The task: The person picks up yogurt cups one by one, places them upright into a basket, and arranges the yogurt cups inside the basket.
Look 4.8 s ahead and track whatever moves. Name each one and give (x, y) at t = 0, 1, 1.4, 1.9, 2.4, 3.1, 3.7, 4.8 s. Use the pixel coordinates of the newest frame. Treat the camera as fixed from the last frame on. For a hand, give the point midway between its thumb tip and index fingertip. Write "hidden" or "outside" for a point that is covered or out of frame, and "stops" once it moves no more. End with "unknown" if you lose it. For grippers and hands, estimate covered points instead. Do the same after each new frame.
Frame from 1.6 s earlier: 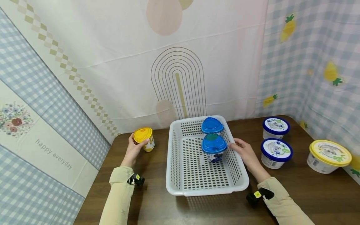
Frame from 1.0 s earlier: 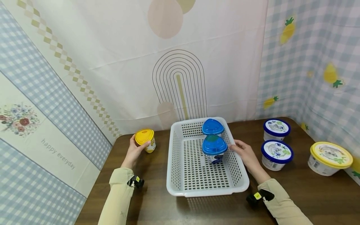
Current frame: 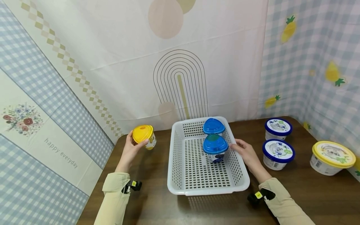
yogurt cup with yellow triangular lid: (145, 136) (160, 132) (174, 137) (190, 145) (204, 152) (214, 162) (217, 161) (222, 168)
left hand: (141, 134) (157, 130) (170, 134) (186, 141) (201, 148) (212, 159) (215, 157) (221, 163)

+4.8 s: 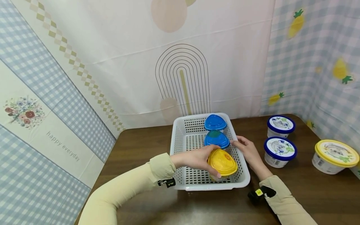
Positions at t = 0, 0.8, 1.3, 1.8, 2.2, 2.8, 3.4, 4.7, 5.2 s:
left hand: (221, 160) (222, 161) (223, 158) (224, 158) (224, 158) (223, 156) (217, 143) (173, 121) (172, 128)

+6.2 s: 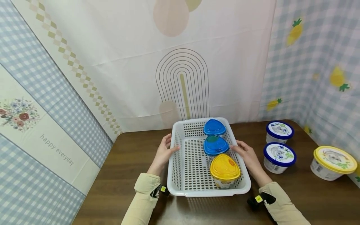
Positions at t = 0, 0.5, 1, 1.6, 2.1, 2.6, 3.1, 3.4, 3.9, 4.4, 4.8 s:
right hand: (233, 142) (233, 142) (233, 142) (233, 142) (238, 137) (243, 131) (262, 128) (277, 130) (284, 140) (282, 145) (279, 148)

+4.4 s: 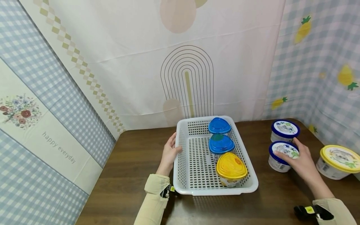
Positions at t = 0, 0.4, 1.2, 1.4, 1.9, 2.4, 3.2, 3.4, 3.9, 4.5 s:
round yogurt cup with blue-rimmed white lid: (283, 156) (280, 156) (279, 154) (279, 154) (279, 154) (280, 155) (283, 153) (285, 153) (285, 150) (285, 146)

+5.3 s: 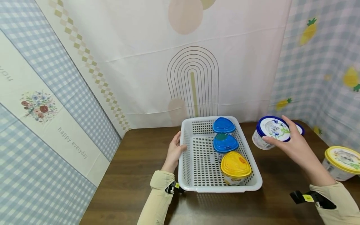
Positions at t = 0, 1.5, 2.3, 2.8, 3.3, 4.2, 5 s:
round yogurt cup with blue-rimmed white lid: (272, 132) (208, 98) (192, 106) (190, 112) (190, 117) (194, 124) (195, 134)
right hand: (276, 125) (209, 90) (193, 99) (191, 105) (191, 109) (196, 117) (197, 127)

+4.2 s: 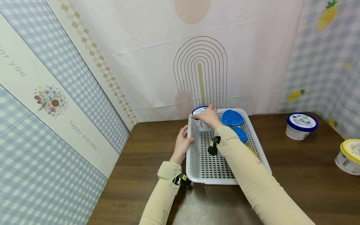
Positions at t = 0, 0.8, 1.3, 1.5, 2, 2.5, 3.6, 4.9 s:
round yogurt cup with blue-rimmed white lid: (201, 117) (203, 127) (202, 128) (202, 128) (202, 129) (202, 129) (203, 129) (206, 124)
right hand: (203, 109) (205, 120) (204, 121) (204, 122) (205, 122) (205, 122) (205, 118) (219, 94)

